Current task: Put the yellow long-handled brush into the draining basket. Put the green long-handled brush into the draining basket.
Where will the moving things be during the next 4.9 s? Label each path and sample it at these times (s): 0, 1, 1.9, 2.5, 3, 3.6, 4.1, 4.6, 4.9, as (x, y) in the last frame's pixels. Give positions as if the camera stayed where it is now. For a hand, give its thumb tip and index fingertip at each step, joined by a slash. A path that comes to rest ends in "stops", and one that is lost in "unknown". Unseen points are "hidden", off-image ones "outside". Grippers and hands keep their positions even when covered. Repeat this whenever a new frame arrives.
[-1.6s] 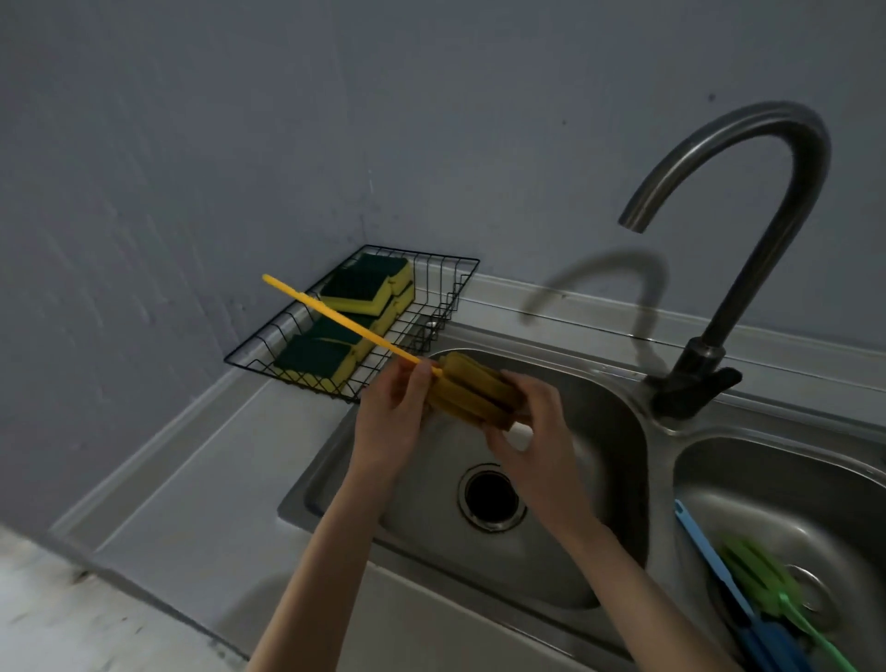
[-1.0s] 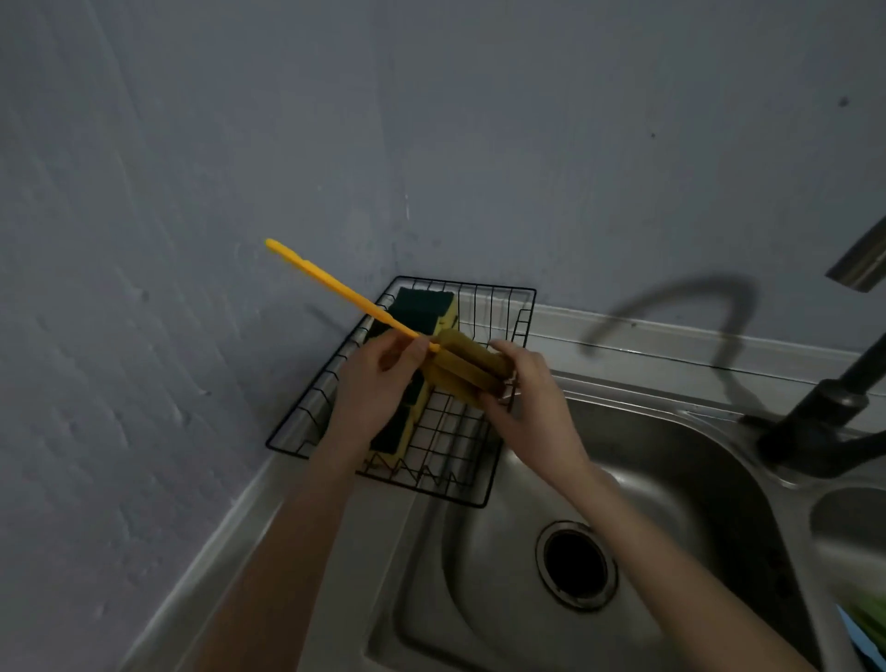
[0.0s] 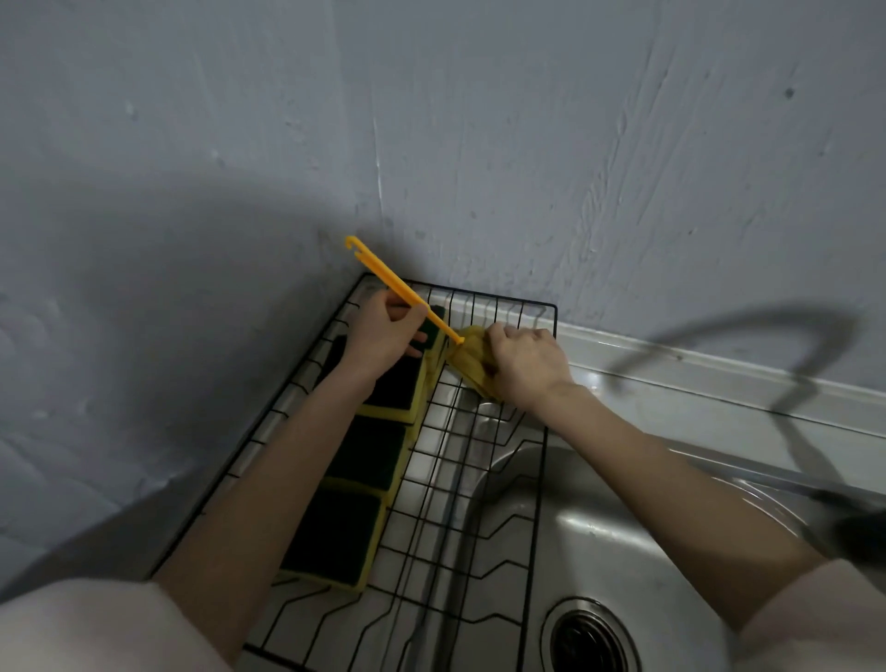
green long-handled sponge brush: outside outside outside outside outside outside outside (856, 643) (719, 621)
left hand: (421, 302)/(417, 298) (465, 351)/(461, 318) outside outside outside outside outside outside outside
right hand: (494, 367)/(494, 337) (522, 385)/(517, 343) outside outside outside outside outside outside outside

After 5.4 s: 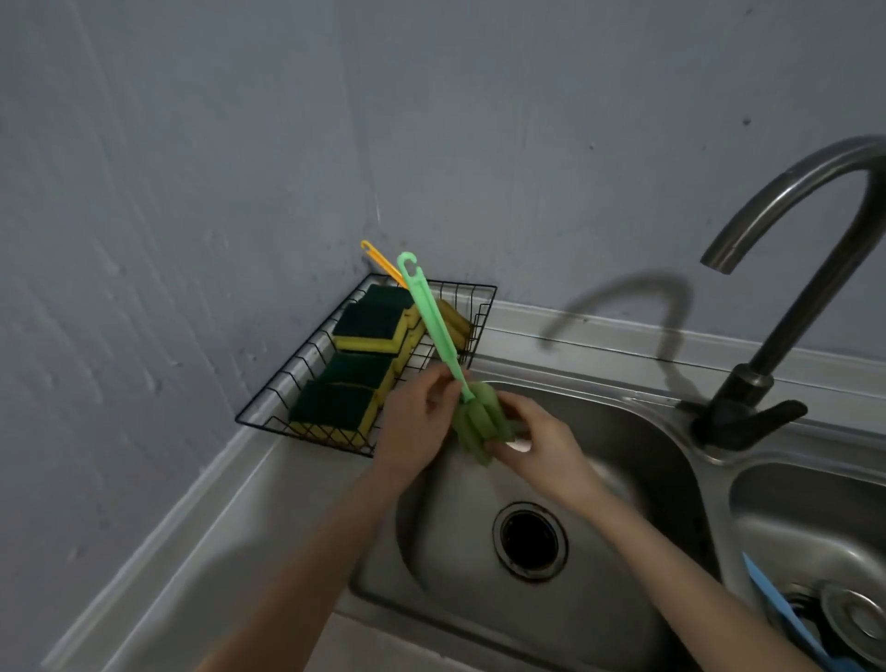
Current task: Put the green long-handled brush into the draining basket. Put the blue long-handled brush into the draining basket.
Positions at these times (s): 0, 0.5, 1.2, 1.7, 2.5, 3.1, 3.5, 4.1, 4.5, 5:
green long-handled sponge brush: (460, 377) (402, 284) (412, 329) stops
blue long-handled sponge brush: (810, 637) (810, 637) (810, 637) (810, 637) (810, 637) (810, 637) (810, 637) (880, 650) (884, 651) outside
left hand: (455, 376)/(463, 366) (392, 282)/(397, 283) (437, 357)/(428, 330) (430, 352)/(430, 330) (515, 405)/(514, 371) (739, 521)/(729, 485) (857, 594)/(838, 567) (841, 661)/(821, 665) (856, 666)/outside outside
right hand: (486, 445)/(488, 392) (431, 328)/(430, 298) (441, 349)/(448, 333) (435, 346)/(441, 318) (545, 402)/(544, 361) (782, 525)/(768, 474) (869, 607)/(849, 556) outside/(840, 652) outside/(841, 651) outside

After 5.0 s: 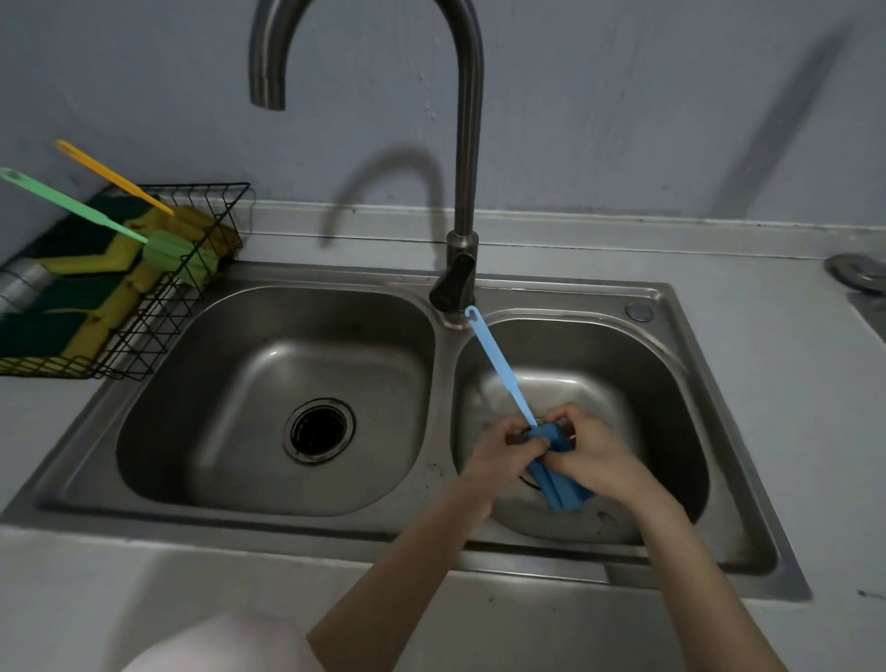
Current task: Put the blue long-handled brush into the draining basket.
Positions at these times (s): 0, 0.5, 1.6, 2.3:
blue long-handled sponge brush: (529, 416) (414, 376) (38, 245) (85, 244)
left hand: (545, 441)/(540, 425) (419, 406)/(413, 379) (49, 274)/(42, 245) (85, 257)/(99, 242)
right hand: (536, 451)/(539, 420) (411, 418)/(418, 369) (51, 293)/(47, 246) (108, 264)/(102, 234)

